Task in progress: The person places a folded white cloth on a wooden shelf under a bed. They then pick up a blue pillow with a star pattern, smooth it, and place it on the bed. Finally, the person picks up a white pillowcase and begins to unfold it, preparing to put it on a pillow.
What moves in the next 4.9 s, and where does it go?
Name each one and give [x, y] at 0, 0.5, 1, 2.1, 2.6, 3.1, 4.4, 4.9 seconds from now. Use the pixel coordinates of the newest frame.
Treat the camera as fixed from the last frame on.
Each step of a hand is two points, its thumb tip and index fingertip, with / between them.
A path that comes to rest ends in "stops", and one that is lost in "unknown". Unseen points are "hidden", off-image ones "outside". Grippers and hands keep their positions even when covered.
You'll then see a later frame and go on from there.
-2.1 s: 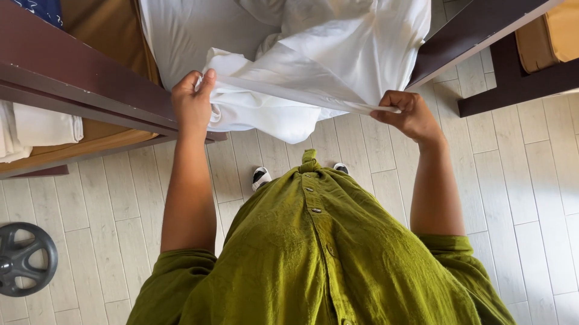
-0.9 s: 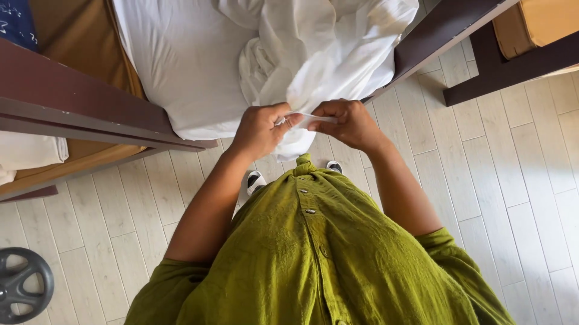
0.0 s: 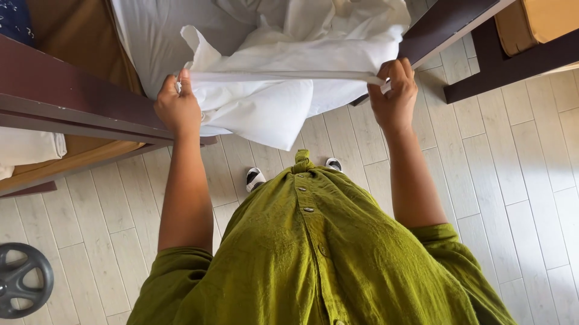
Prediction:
loose white bed sheet: [289, 68] [296, 84] [290, 78] [295, 89] [298, 81] [293, 78] [328, 61] [302, 71]
left hand: [188, 70]/[183, 83] [100, 109]/[114, 121] [155, 88]/[161, 102] [129, 103]/[141, 112] [132, 97]/[142, 108] [179, 71]/[174, 74] [315, 98]/[304, 98] [192, 52]/[183, 64]
right hand: [373, 81]/[382, 82] [356, 150]/[370, 148] [391, 98]/[401, 88] [388, 129]/[390, 128] [395, 110]/[400, 108] [383, 102]/[384, 89] [420, 89]/[417, 89] [439, 110]/[441, 108]

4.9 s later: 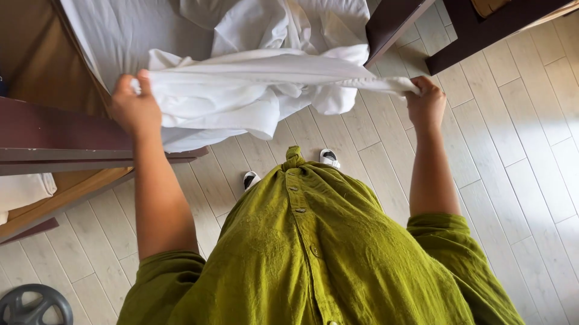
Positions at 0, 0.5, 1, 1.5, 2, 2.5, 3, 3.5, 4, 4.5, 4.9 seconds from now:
loose white bed sheet: [267, 72] [320, 82] [291, 71] [281, 68] [267, 41] [266, 36] [268, 39] [295, 69] [267, 34] [291, 86] [288, 63]
left hand: [152, 72]/[146, 85] [275, 129]/[281, 124] [282, 100]/[280, 76] [268, 135]/[269, 127] [295, 86]/[300, 82] [286, 79]/[304, 55] [303, 77]/[302, 71] [294, 72]/[297, 56] [310, 70]/[311, 65] [302, 68]/[300, 60] [295, 71]/[290, 68]
right hand: [412, 88]/[414, 85] [529, 10]/outside [342, 36]/[336, 28] [343, 37]/[334, 28] [310, 69]/[305, 65] [320, 65]/[312, 66] [312, 70]/[308, 68] [331, 54]/[326, 64] [319, 63]/[310, 63] [307, 72]/[299, 76] [314, 80]/[309, 73]

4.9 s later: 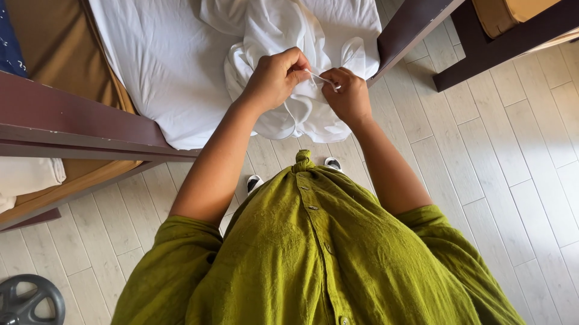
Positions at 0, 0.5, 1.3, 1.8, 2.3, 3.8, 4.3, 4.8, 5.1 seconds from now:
loose white bed sheet: [303, 68] [304, 75] [295, 75] [289, 74] [291, 76] [286, 80] [302, 81] [312, 79] [309, 66]
left hand: [309, 75]/[305, 72] [289, 73]/[285, 73] [268, 70]/[259, 70] [249, 62]/[243, 62] [219, 39]/[213, 46] [189, 55]/[185, 59] [232, 40]/[229, 40] [276, 56]/[272, 43] [347, 102]/[345, 92]
right hand: [326, 86]/[322, 79] [357, 89]/[356, 88] [317, 98]/[330, 85] [326, 101]/[327, 94] [300, 127]/[301, 124] [325, 144]/[323, 136] [381, 128]/[379, 126] [365, 118]/[363, 119] [354, 98]/[353, 93]

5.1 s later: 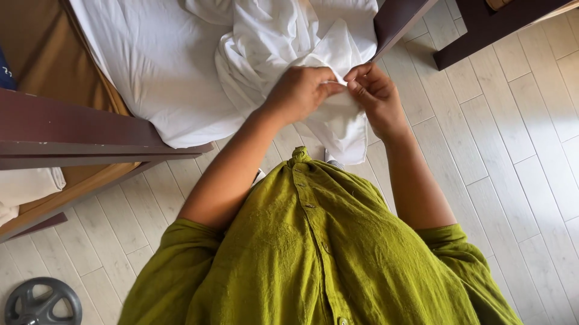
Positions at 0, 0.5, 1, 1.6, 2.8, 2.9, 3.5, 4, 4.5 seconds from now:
loose white bed sheet: [299, 56] [307, 68] [305, 68] [299, 67] [298, 71] [298, 71] [300, 71] [305, 68] [308, 70]
left hand: [340, 92]/[338, 81] [293, 59]/[285, 61] [291, 69]/[284, 71] [275, 66]/[266, 67] [243, 46]/[235, 54] [245, 46]/[236, 54] [254, 41]/[246, 48] [275, 42]/[265, 45] [259, 56]/[256, 55]
right hand: [348, 87]/[347, 83] [347, 102]/[339, 102] [316, 107]/[321, 107] [384, 101]/[378, 87] [345, 129]/[353, 125] [347, 128]/[355, 126] [363, 123]/[366, 121] [367, 121]/[370, 120] [377, 118]/[381, 116]

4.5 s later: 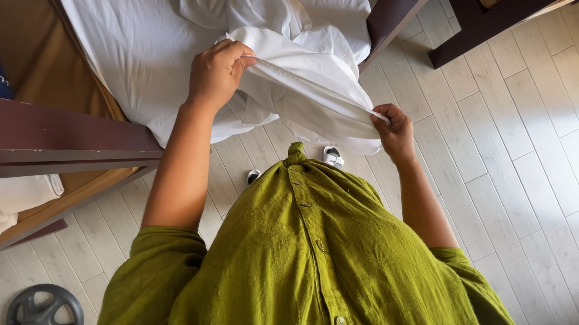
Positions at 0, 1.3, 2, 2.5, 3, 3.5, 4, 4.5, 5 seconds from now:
loose white bed sheet: [300, 70] [295, 66] [279, 68] [284, 65] [283, 63] [282, 66] [282, 72] [286, 75] [280, 72]
left hand: [251, 58]/[248, 57] [257, 43]/[244, 53] [198, 34]/[187, 48] [199, 46]/[187, 60] [245, 81]/[234, 74] [242, 85]/[230, 79] [232, 78]/[220, 76] [225, 72]/[214, 71] [231, 76]/[219, 74]
right hand: [371, 117]/[375, 115] [324, 121]/[326, 111] [388, 112]/[390, 111] [379, 135]/[387, 131] [293, 103]/[292, 89] [290, 121]/[290, 108] [334, 89]/[335, 87] [300, 148]/[301, 138] [296, 127]/[290, 111]

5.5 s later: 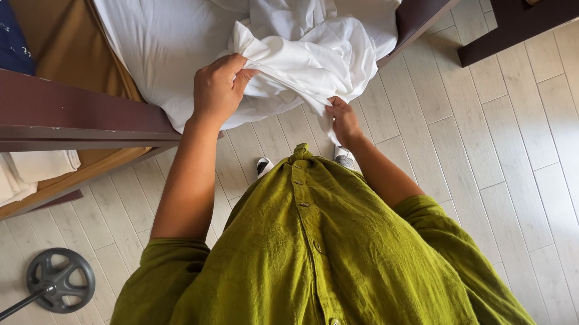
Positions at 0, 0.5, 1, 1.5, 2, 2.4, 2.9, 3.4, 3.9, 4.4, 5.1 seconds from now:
left hand: [256, 68]/[243, 66] [263, 71]/[250, 68] [277, 80]/[262, 76] [282, 85]/[267, 81] [283, 91]/[270, 84] [287, 100]/[273, 93] [261, 77]/[253, 73] [267, 60]/[259, 56] [264, 59]/[255, 56] [274, 62]/[265, 58] [262, 65]/[251, 63]
right hand: [327, 105]/[321, 100] [320, 106]/[320, 103] [327, 95]/[324, 102] [313, 100]/[326, 94] [312, 106]/[318, 98] [321, 98]/[324, 95] [394, 100]/[396, 98] [394, 112]/[396, 111] [360, 136]/[368, 136] [374, 128]/[377, 121] [386, 114]/[388, 115]

